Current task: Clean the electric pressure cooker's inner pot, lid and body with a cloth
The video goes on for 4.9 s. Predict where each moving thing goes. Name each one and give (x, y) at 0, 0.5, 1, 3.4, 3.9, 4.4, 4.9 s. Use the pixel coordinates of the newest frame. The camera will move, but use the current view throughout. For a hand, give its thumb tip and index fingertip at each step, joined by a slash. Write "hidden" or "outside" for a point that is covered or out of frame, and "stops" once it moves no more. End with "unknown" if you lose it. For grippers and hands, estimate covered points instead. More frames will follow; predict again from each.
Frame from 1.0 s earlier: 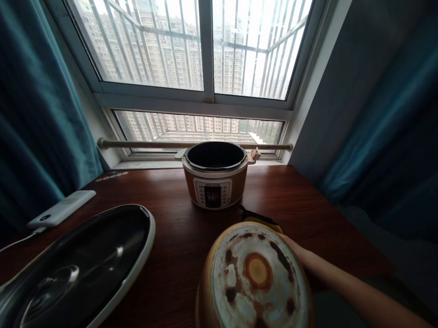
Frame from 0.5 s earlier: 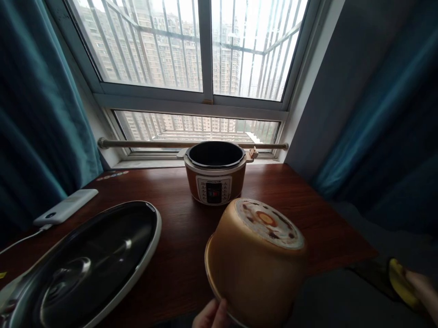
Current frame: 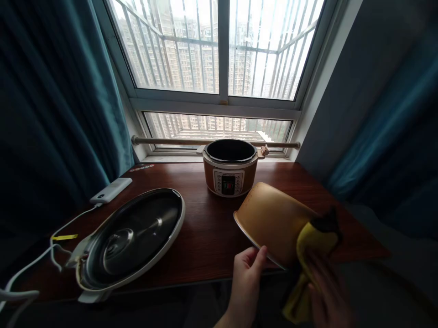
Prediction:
gold inner pot with black interior: (279, 226) (290, 216) (298, 220) (325, 216) stops
white-rimmed pressure cooker lid: (130, 241) (130, 241) (130, 241) (130, 241) (130, 241) (137, 236) (199, 258)
yellow and dark gray cloth: (313, 260) (331, 254) (347, 237) hidden (226, 236) (169, 242) (240, 297)
left hand: (267, 246)/(277, 255) (284, 244)/(289, 247) (260, 227)/(261, 229) (233, 251)/(238, 245) (229, 307)/(234, 302) outside/(156, 323) outside/(138, 323)
right hand: (302, 287)/(297, 262) (310, 258)/(317, 256) (342, 228)/(355, 225) unknown

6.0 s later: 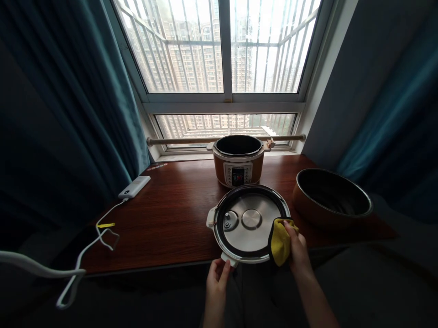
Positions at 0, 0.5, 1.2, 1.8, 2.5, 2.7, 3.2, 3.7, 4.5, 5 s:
yellow and dark gray cloth: (281, 241) (275, 215) (262, 227) (259, 206) (251, 237) (251, 237) (255, 242) (212, 199) (247, 194) (249, 213)
left hand: (230, 258)/(229, 262) (234, 257)/(232, 262) (234, 261)/(232, 264) (233, 260)/(231, 263) (228, 261)/(232, 264) (227, 249)/(225, 248) (252, 258)/(268, 248) (202, 209)/(212, 197) (242, 195)/(248, 195) (243, 225)/(255, 222)
right hand: (284, 223)/(280, 226) (275, 224)/(274, 217) (272, 224)/(269, 225) (263, 213)/(265, 213) (284, 234)/(283, 226) (282, 236)/(274, 234) (283, 236)/(273, 237) (284, 235)/(273, 238) stops

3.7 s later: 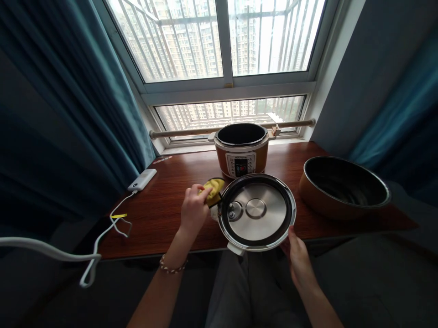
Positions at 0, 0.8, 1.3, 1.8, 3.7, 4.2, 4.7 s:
white-rimmed pressure cooker lid: (257, 212) (257, 212) (257, 212) (255, 212) (254, 213) (247, 200) (219, 210)
yellow and dark gray cloth: (214, 190) (250, 185) (252, 203) (237, 214) (274, 247) (262, 237) hidden
left hand: (203, 201)/(213, 188) (245, 186)/(252, 186) (246, 216)/(259, 213) (234, 220)/(238, 225) (282, 260)/(273, 233) (259, 239)/(253, 233) unknown
right hand: (289, 227)/(278, 229) (289, 226)/(278, 228) (289, 224)/(277, 226) (288, 229)/(276, 229) (301, 230)/(287, 226) (304, 234)/(287, 231) (270, 234)/(259, 231)

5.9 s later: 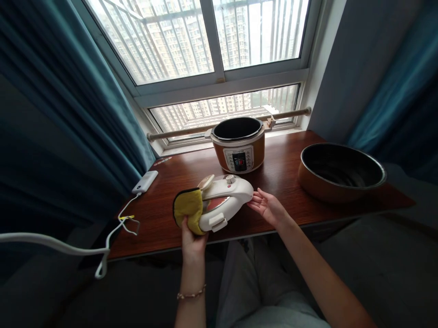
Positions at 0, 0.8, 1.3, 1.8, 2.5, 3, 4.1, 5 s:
white-rimmed pressure cooker lid: (220, 200) (225, 208) (225, 210) stops
yellow and dark gray cloth: (189, 210) (216, 245) (172, 252) (213, 224) (203, 189) (207, 185) (241, 218) (217, 196)
left hand: (189, 214)/(196, 207) (212, 246)/(213, 241) (177, 266)/(171, 257) (220, 241)/(221, 220) (207, 193)/(208, 187) (206, 183)/(207, 186) (216, 239)/(215, 230) (216, 231)/(199, 227)
right hand: (257, 190)/(252, 192) (259, 198)/(259, 196) (260, 196)/(258, 195) (267, 197)/(261, 191) (239, 238)/(231, 228) (239, 238)/(231, 228) (235, 239)/(233, 226) (220, 208)/(215, 204)

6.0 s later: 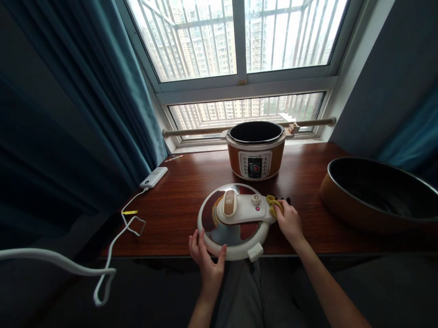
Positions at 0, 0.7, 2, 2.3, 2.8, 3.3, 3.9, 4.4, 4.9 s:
white-rimmed pressure cooker lid: (235, 220) (234, 222) (234, 220) (234, 220) (234, 221) (235, 220) (238, 223) (213, 209) (187, 205)
yellow and dark gray cloth: (276, 205) (238, 188) (251, 245) (266, 240) (292, 219) (284, 207) stops
right hand: (276, 205)/(274, 204) (237, 190)/(234, 187) (253, 268)/(246, 260) (266, 255)/(260, 248) (291, 224)/(290, 217) (284, 214)/(282, 208) (284, 215)/(282, 211) (284, 214)/(283, 210) (288, 213)/(287, 210)

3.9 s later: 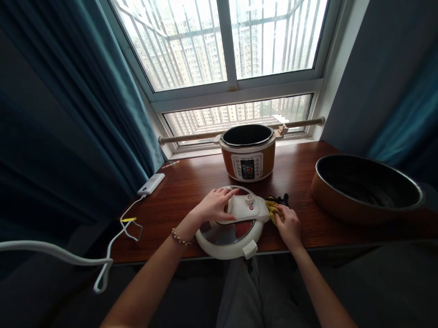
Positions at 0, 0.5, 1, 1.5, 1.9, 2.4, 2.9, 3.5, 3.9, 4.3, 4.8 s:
white-rimmed pressure cooker lid: (231, 222) (206, 210) (182, 209) (181, 213) (179, 214) (176, 214) stops
yellow and dark gray cloth: (276, 207) (276, 208) (278, 207) (250, 127) (236, 147) (241, 162) (244, 173) (272, 170) (275, 175) (284, 168) (268, 144)
gold and white pressure cooker body: (248, 153) (248, 153) (248, 153) (248, 153) (247, 155) (247, 165) (251, 176) (251, 174) (254, 179) (254, 180) (254, 176)
left hand: (235, 219)/(240, 190) (208, 201)/(214, 181) (188, 194)/(181, 178) (184, 195)/(175, 181) (183, 196)/(178, 186) (183, 196)/(177, 188) (184, 196)/(179, 185) (275, 183)/(264, 167) (278, 196)/(261, 183) (279, 196)/(264, 180) (275, 190)/(263, 177)
right hand: (276, 213)/(275, 209) (277, 212)/(275, 208) (280, 211)/(279, 208) (246, 133)/(253, 132) (233, 159)/(243, 149) (239, 175)/(248, 161) (238, 186)/(254, 176) (269, 165)/(276, 169) (274, 168)/(280, 173) (282, 159)/(286, 165) (265, 143)/(264, 147)

